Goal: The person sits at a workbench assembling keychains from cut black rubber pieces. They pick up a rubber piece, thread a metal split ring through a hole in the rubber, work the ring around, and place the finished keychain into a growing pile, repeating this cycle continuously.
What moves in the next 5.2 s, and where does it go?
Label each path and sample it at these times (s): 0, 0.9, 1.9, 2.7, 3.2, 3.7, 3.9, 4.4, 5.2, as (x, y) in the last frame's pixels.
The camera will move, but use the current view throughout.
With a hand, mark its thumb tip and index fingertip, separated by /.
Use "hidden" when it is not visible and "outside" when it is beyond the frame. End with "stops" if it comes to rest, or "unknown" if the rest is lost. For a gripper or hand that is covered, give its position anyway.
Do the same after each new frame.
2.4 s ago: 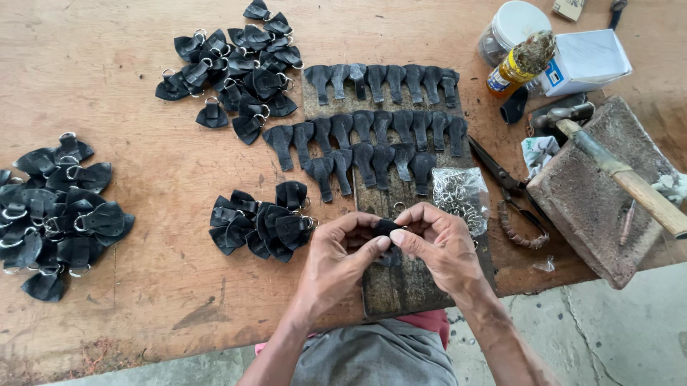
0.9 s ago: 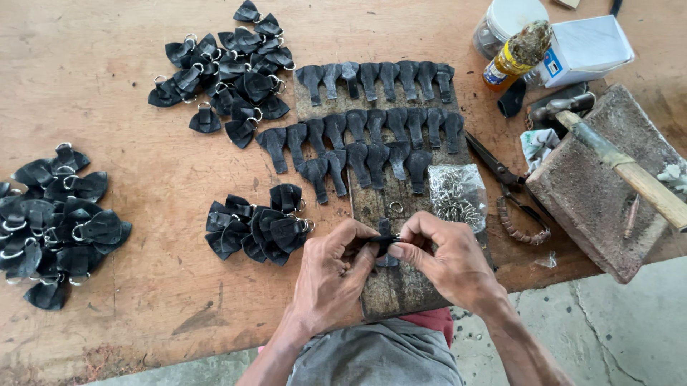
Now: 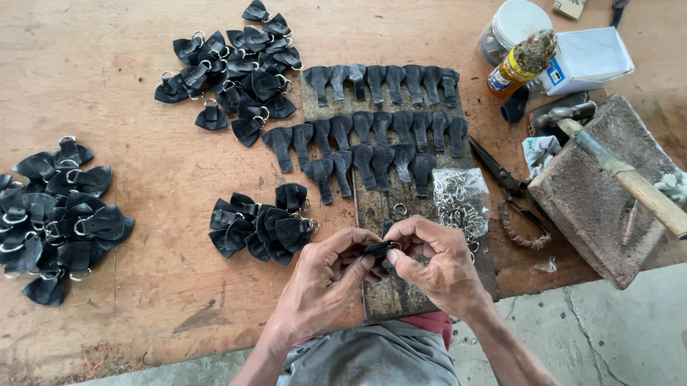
black rubber piece with metal ring: (379, 249) (381, 256) hidden (316, 207) stops
black rubber piece: (388, 234) (388, 234) (388, 234) (366, 233) (380, 244) (377, 240) (374, 238) (376, 235) (376, 224)
metal ring: (399, 210) (399, 210) (402, 221) (403, 231) (397, 235) (384, 246) (386, 246) (383, 242) (386, 241)
left hand: (372, 260)/(381, 245) (376, 258)/(378, 254) (295, 225)/(295, 214) (367, 253)/(372, 235) (378, 266)/(385, 238) (372, 254)/(372, 240) (376, 251)/(377, 240) (367, 244)/(378, 225) (398, 264)/(371, 226)
right hand: (394, 255)/(391, 243) (388, 255)/(387, 261) (401, 227)/(398, 217) (409, 235)/(403, 225) (398, 249)/(394, 230) (394, 260)/(391, 239) (391, 260)/(389, 241) (414, 242)/(396, 227) (395, 249)/(388, 225)

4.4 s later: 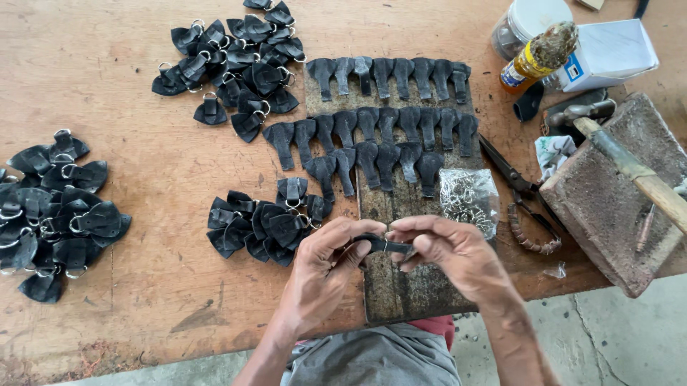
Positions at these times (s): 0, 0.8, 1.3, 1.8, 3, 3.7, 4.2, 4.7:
black rubber piece: (378, 244) (376, 232) (371, 229) (372, 229) (373, 229) (376, 226) stops
left hand: (369, 245)/(381, 225) (400, 265)/(374, 226) (374, 243)/(362, 209) (376, 243)/(367, 220) (363, 231)/(367, 216) (344, 220)/(359, 209) (347, 218)/(364, 215) (358, 223)/(371, 218)
right hand: (418, 242)/(400, 226) (398, 249)/(391, 224) (388, 252)/(384, 219) (388, 244)/(383, 221) (390, 231)/(383, 218) (390, 226)/(384, 216) stops

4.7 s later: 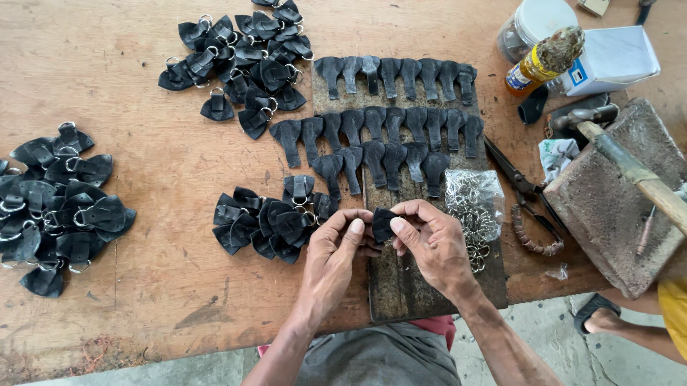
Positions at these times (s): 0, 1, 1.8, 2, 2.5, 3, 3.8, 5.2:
black rubber piece: (383, 225) (376, 230) (379, 234) (382, 240) (384, 246) (380, 260) (378, 251) (384, 258)
metal ring: hidden hidden (397, 233) (400, 239) (403, 248) (401, 249) (397, 251) hidden
left hand: (362, 222)/(374, 218) (381, 231)/(378, 223) (380, 244)/(383, 233) (383, 248)/(386, 237) (379, 257)/(383, 239) (376, 262)/(373, 263) (378, 259)/(378, 242) (377, 268)/(378, 261)
right hand: (394, 223)/(389, 217) (390, 231)/(386, 224) (399, 241)/(399, 242) (404, 246)/(402, 245) (397, 252)/(392, 245) (392, 262)/(388, 257) (389, 259)/(387, 244) (394, 257)/(390, 248)

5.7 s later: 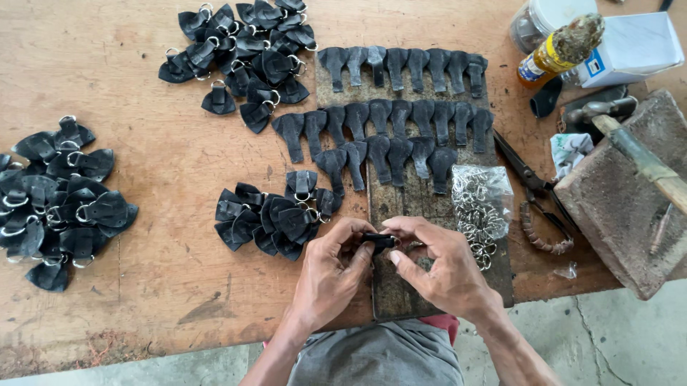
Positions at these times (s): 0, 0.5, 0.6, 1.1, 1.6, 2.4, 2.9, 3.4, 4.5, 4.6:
black rubber piece: (378, 241) (381, 251) (378, 256) (386, 261) (354, 232) (309, 196) hidden hidden hidden hidden
metal ring: (394, 242) hidden hidden hidden (364, 226) hidden hidden hidden hidden hidden
bunch of black rubber pieces: (389, 160) (389, 160) (389, 160) (389, 160) (389, 160) (389, 160) (389, 160) (389, 166) (396, 185) (399, 187)
left hand: (371, 245)/(372, 234) (373, 261)/(379, 242) (374, 259)/(381, 245) (378, 273)/(385, 261) (347, 223)/(345, 221) (310, 215)/(303, 204) (320, 185)/(353, 136) (337, 181)/(370, 136) (380, 184)/(373, 166) (383, 188)/(374, 169)
right hand: (391, 255)/(385, 223) (392, 254)/(388, 242) (390, 257)/(385, 247) (394, 264)/(391, 249) (377, 248)/(379, 219) (424, 244)/(422, 230) (452, 178)/(460, 147) (424, 166)/(431, 149) (405, 192)/(410, 171) (401, 198)/(409, 171)

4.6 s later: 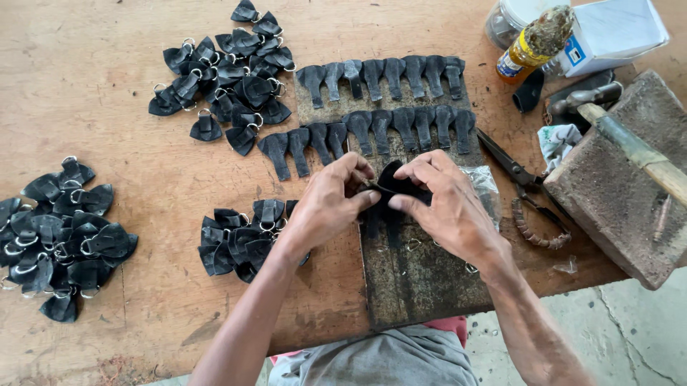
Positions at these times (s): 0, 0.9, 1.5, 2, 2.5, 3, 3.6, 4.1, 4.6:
bunch of black rubber pieces: (388, 194) (389, 228) (393, 215) stops
metal ring: (413, 244) (413, 244) (418, 243) (420, 246) (391, 244) (397, 253) (397, 243) (401, 241) hidden
left hand: (376, 196)/(367, 178) (367, 237)/(355, 220) (377, 251)/(372, 237) (384, 253)/(376, 242) (388, 258)/(383, 242) (386, 255)/(372, 234) (391, 250)/(383, 237) (389, 250)/(378, 224) (356, 225)/(374, 220)
right hand: (395, 204)/(400, 177) (412, 207)/(391, 190) (422, 244)/(427, 236) (429, 249)/(424, 234) (398, 261)/(397, 237) (421, 264)/(406, 228) (402, 252)/(399, 231) (399, 251)/(396, 227) (401, 237)/(396, 222)

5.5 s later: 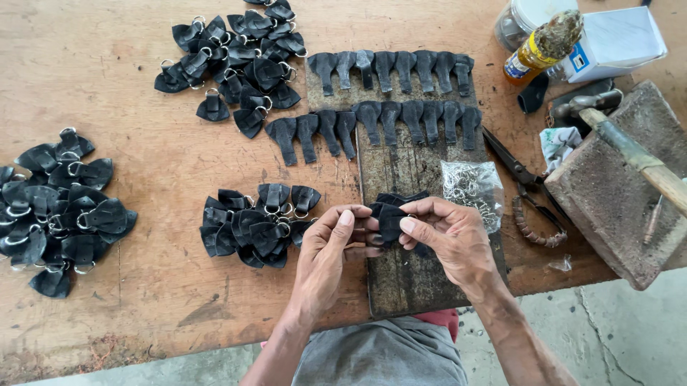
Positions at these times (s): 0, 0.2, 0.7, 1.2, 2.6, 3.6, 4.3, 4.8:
black rubber piece: (391, 223) (393, 222) (395, 223) (389, 229) (389, 234) (374, 260) (303, 232) (303, 232)
metal ring: hidden hidden hidden hidden (407, 235) (388, 260) (322, 225) (322, 225)
left hand: (345, 213)/(368, 213) (346, 212)/(369, 213) (337, 215)/(340, 197) (356, 213)/(361, 194) (385, 242)/(386, 228) (369, 263)/(372, 249) (402, 243)/(400, 218) (384, 242)/(384, 230)
right hand: (407, 225)/(403, 210) (410, 224)/(405, 209) (412, 225)/(408, 210) (409, 231)/(406, 215) (405, 249)/(399, 232) (400, 271)/(395, 247) (443, 232)/(452, 232) (439, 243)/(439, 221)

